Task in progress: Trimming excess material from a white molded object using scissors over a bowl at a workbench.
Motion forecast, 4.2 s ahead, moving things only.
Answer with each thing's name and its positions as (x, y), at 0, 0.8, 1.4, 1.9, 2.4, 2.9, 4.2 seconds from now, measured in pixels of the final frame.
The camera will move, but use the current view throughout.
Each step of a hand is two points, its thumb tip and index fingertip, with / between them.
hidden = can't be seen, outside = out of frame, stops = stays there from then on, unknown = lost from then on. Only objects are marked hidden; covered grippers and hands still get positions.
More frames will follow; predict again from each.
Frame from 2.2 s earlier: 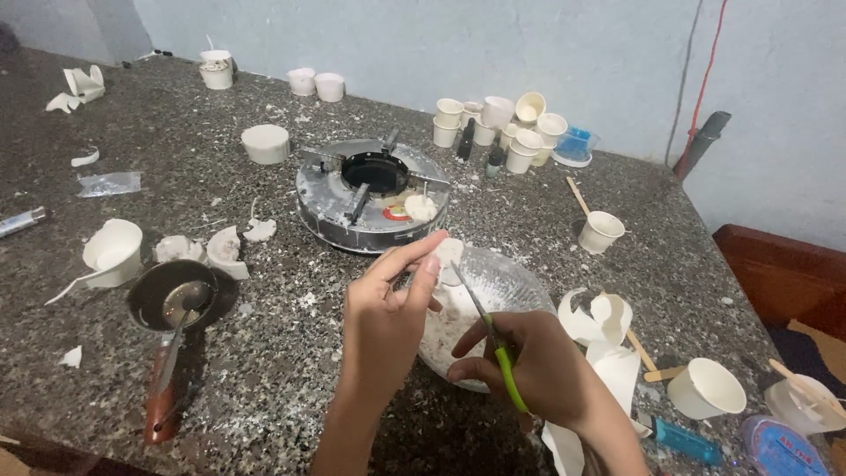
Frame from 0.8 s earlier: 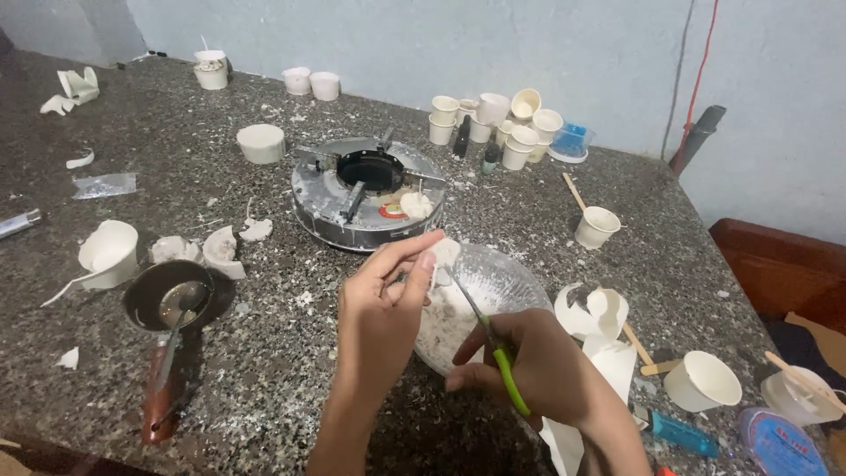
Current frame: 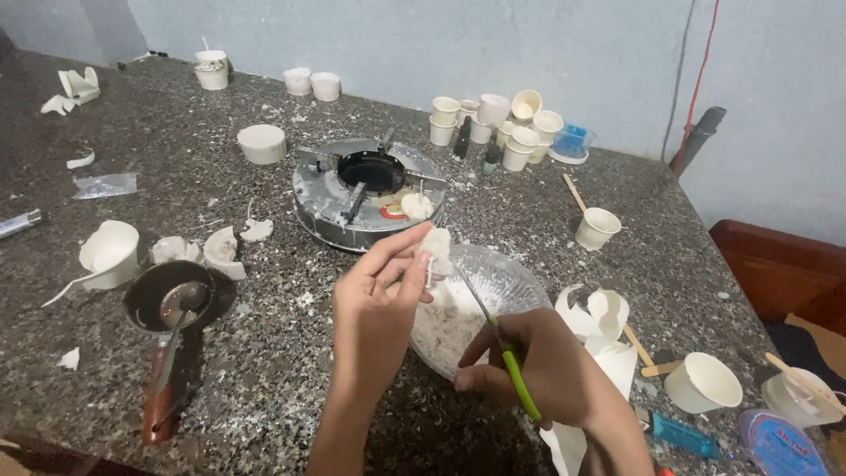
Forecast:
green-handled scissors: (502, 344) (544, 304) (542, 301) (502, 323) (492, 327) (498, 327) (552, 289)
white molded wax piece with wick: (435, 250) (461, 264) (477, 273) (445, 248) (444, 246) (448, 249) (472, 272)
left hand: (428, 264)/(429, 226) (453, 285)/(453, 270) (470, 296)/(470, 271) (446, 268)/(458, 269) (448, 264)/(457, 270) (451, 267)/(461, 273) (446, 279)/(457, 255)
right hand: (450, 377)/(465, 378) (494, 298)/(479, 306) (490, 301)/(485, 307) (445, 354)/(461, 352) (439, 362)/(456, 352) (443, 360)/(459, 352) (503, 278)/(490, 294)

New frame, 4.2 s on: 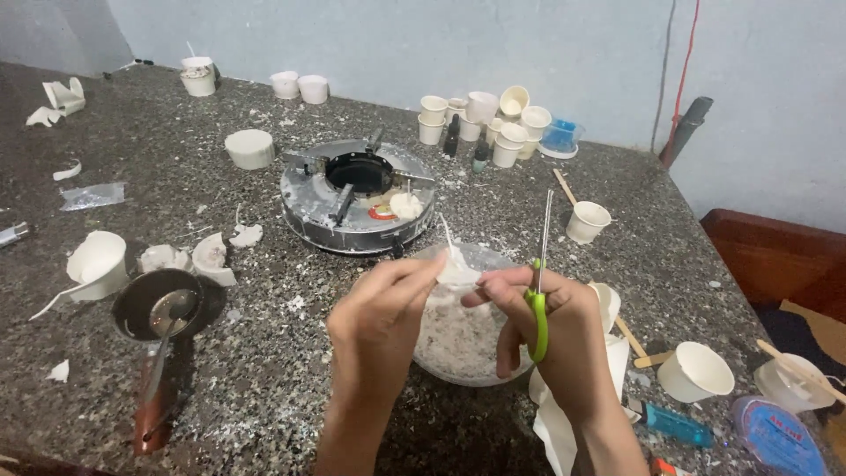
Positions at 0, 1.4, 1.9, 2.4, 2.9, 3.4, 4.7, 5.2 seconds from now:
green-handled scissors: (538, 284) (498, 272) (507, 284) (548, 276) (517, 278) (493, 284) (391, 407) (331, 374)
white molded wax piece with wick: (457, 270) (518, 368) (584, 435) (268, 264) (179, 190) (199, 206) hidden hidden
left hand: (432, 278)/(441, 254) (430, 298)/(422, 285) (441, 304)/(443, 295) (277, 222)/(277, 221) (197, 193)/(180, 205) (214, 219)/(200, 222) (366, 358)/(338, 322) (307, 325)/(295, 310)
right hand: (489, 275)/(477, 292) (454, 285)/(451, 283) (454, 290)/(453, 298) (503, 268)/(494, 260) (494, 276)/(505, 254) (470, 289)/(482, 263) (377, 431)/(341, 325) (452, 426)/(414, 369)

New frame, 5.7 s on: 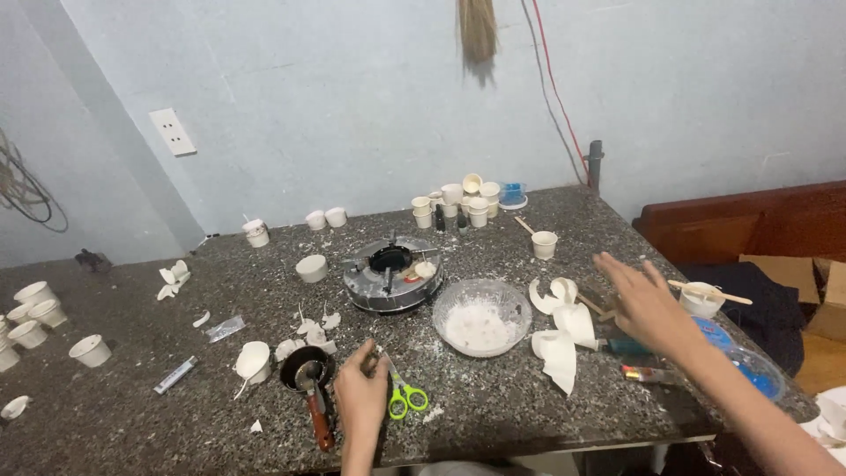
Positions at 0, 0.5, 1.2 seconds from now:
wide white paper cup: (621, 306) (623, 314) (575, 272)
left hand: (387, 360)/(369, 340) (374, 359)/(332, 329) (371, 360)/(317, 333)
right hand: (621, 312)/(594, 258) (619, 326)/(614, 293) (574, 293)/(572, 243)

